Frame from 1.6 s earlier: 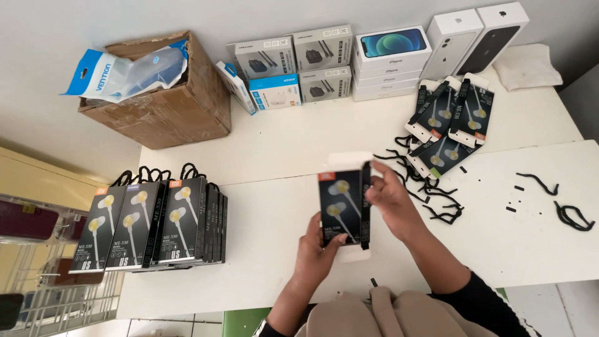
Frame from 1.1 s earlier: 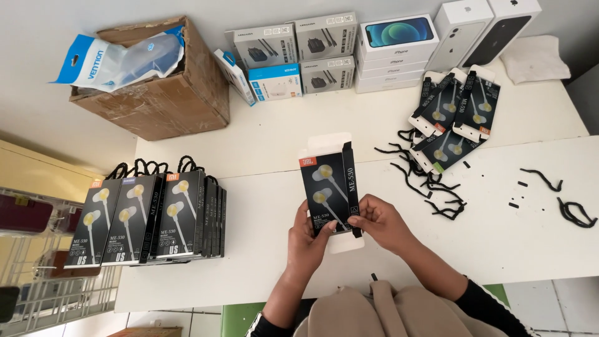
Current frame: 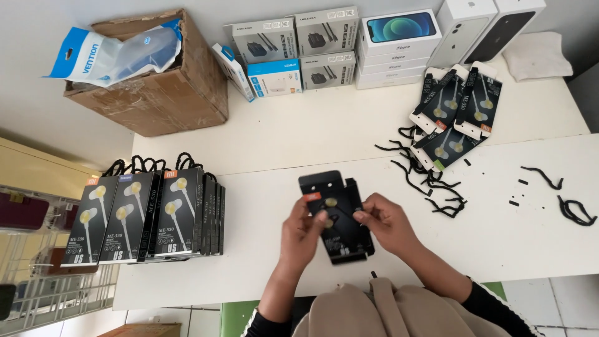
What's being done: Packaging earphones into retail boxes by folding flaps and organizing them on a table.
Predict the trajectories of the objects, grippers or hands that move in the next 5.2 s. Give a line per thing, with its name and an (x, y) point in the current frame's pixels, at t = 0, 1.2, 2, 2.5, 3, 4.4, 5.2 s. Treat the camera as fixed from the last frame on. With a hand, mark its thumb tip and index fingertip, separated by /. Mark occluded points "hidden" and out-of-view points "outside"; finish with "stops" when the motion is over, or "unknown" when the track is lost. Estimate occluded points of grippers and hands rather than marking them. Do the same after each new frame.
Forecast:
black JBL earphone box: (336, 217) (338, 198) (328, 190) (352, 210) (344, 202) (337, 205) (322, 223)
left hand: (323, 216)/(315, 196) (335, 220)/(328, 203) (327, 215)/(323, 193) (342, 234)/(340, 221) (340, 230)/(337, 216) (347, 225)/(308, 197) (294, 201)/(302, 203)
right hand: (359, 213)/(363, 216) (360, 218)/(366, 220) (336, 234)/(336, 222) (372, 195)/(384, 197) (358, 205)/(368, 169) (350, 216)/(351, 210) (340, 240)/(346, 227)

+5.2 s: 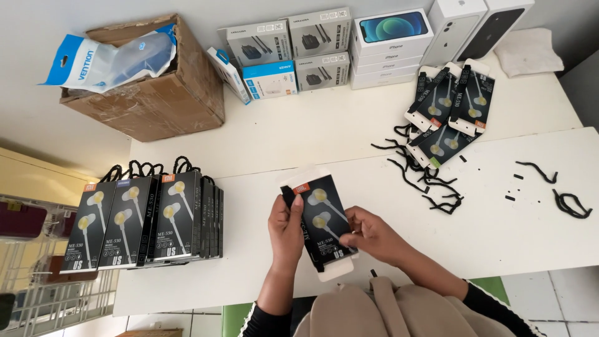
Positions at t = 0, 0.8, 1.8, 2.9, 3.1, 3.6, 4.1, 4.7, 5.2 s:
black JBL earphone box: (320, 222) (344, 214) (342, 198) (311, 188) (334, 190) (370, 230) (367, 246) (356, 238) (354, 236)
left hand: (291, 201)/(299, 203) (332, 229)/(332, 222) (344, 230)/(317, 191) (311, 211)/(298, 202) (341, 225)/(337, 207) (353, 232)/(341, 205) (354, 247)/(348, 225) (346, 231)/(330, 200) (346, 233)/(341, 207)
right hand: (338, 238)/(344, 225) (354, 207)/(360, 203) (353, 217)/(371, 216) (345, 225)/(351, 199) (363, 199)/(376, 186) (376, 213)/(384, 193) (366, 224)/(380, 220) (364, 221)/(367, 212) (366, 212)/(366, 207)

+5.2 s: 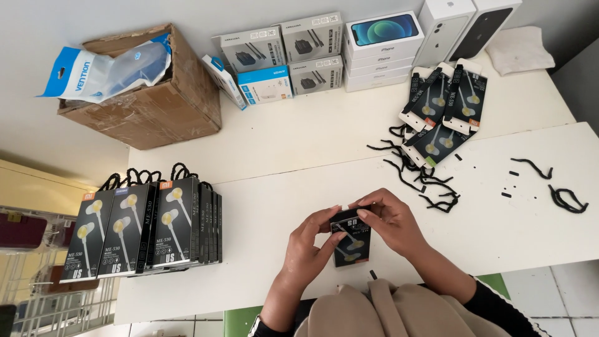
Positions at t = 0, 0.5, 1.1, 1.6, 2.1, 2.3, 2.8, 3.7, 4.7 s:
black JBL earphone box: (350, 238) (352, 246) (353, 248) (323, 204) (342, 227) (344, 229) (349, 226) (352, 220) (352, 220)
left hand: (341, 234)/(336, 209) (340, 235)/(341, 223) (336, 234)/(331, 216) (283, 211)/(269, 205) (340, 231)/(318, 195) (354, 232)/(331, 190) (352, 222)/(340, 193) (405, 188)/(405, 177) (351, 204)/(354, 201)
right hand: (361, 213)/(361, 208) (362, 213)/(359, 215) (353, 232)/(353, 214) (354, 230)/(360, 182) (356, 197)/(362, 176) (346, 203)/(353, 177) (344, 201)/(341, 195) (410, 185)/(407, 185) (381, 231)/(378, 237)

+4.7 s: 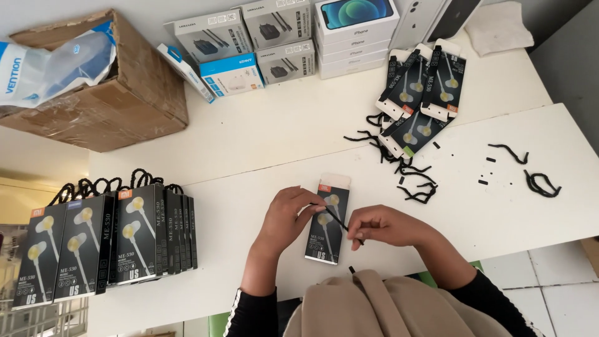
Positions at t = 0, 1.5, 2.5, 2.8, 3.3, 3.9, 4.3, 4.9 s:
black JBL earphone box: (328, 222) (288, 170) (287, 172) (287, 171) (285, 171) (285, 170) (287, 173) (280, 170)
short black cord: (341, 223) (326, 127) (321, 141) (327, 137) (322, 131) stops
left hand: (322, 207)/(325, 204) (275, 143)/(299, 135) (281, 144)/(308, 140) (280, 145)/(305, 139) (279, 147)/(304, 137) (278, 144)/(308, 141) (280, 147)/(305, 142) (272, 147)/(304, 148)
right hand: (354, 234)/(350, 241) (316, 140)/(318, 135) (313, 141)/(320, 139) (314, 141)/(312, 139) (325, 137)/(325, 128) (315, 137)/(314, 133) (306, 143)/(309, 147) (323, 138)/(315, 132)

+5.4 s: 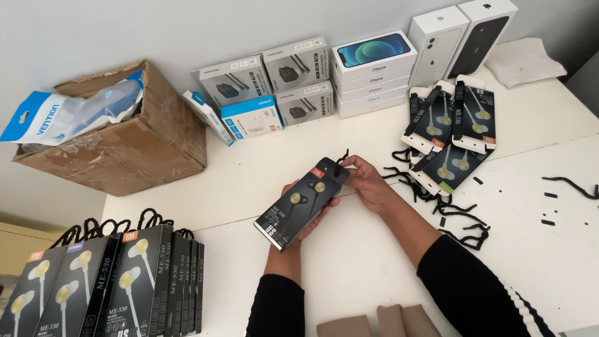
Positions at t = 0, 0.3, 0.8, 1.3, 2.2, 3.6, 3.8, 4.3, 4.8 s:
black JBL earphone box: (301, 204) (304, 205) (304, 204) (323, 211) (312, 209) (320, 216) (311, 212) (302, 203) (317, 203)
short black cord: (342, 160) (346, 160) (346, 174) (354, 159) (341, 169) (336, 173) (340, 169) (342, 162) (356, 156)
left hand: (295, 177)/(330, 184) (294, 179)/(329, 181) (293, 179)/(321, 177) (315, 188)/(323, 171) (310, 182)/(320, 167) (317, 194)/(323, 172) (309, 188)/(319, 161) (291, 176)/(320, 175) (307, 175)/(319, 162)
right hand: (339, 180)/(342, 165) (335, 177)/(351, 167) (341, 169)/(341, 159) (350, 159)/(348, 162) (340, 166)/(334, 166) (334, 170)/(334, 174) (339, 167)/(339, 160) (346, 166)/(334, 158) (356, 153)/(349, 153)

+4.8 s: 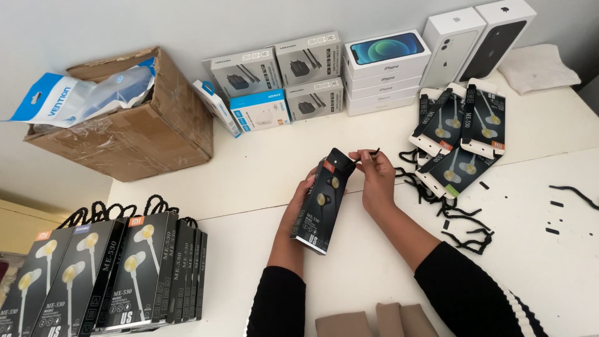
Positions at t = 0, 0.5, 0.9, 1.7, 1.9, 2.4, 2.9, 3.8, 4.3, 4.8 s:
black JBL earphone box: (323, 201) (317, 203) (320, 207) (309, 204) (308, 203) (308, 203) (306, 204) (317, 209) (312, 203) (313, 204)
short black cord: (365, 156) (350, 165) (353, 168) (346, 171) (343, 172) (344, 174) (337, 171) (337, 169) (334, 167) (338, 163)
left hand: (314, 172)/(326, 161) (312, 174)/(324, 160) (317, 178)/(327, 163) (305, 173)/(333, 176) (300, 171)/(335, 177) (303, 176)/(334, 174) (302, 173)/(334, 179) (319, 188)/(317, 160) (311, 181)/(315, 163) (315, 185)/(313, 159)
right hand: (365, 153)/(358, 153) (347, 161)/(346, 158) (347, 162)/(346, 165) (366, 153)/(350, 150) (343, 166)/(341, 155) (339, 175)/(343, 166) (344, 165)/(337, 159) (334, 171)/(336, 165) (340, 168)/(342, 164) (347, 164)/(348, 160)

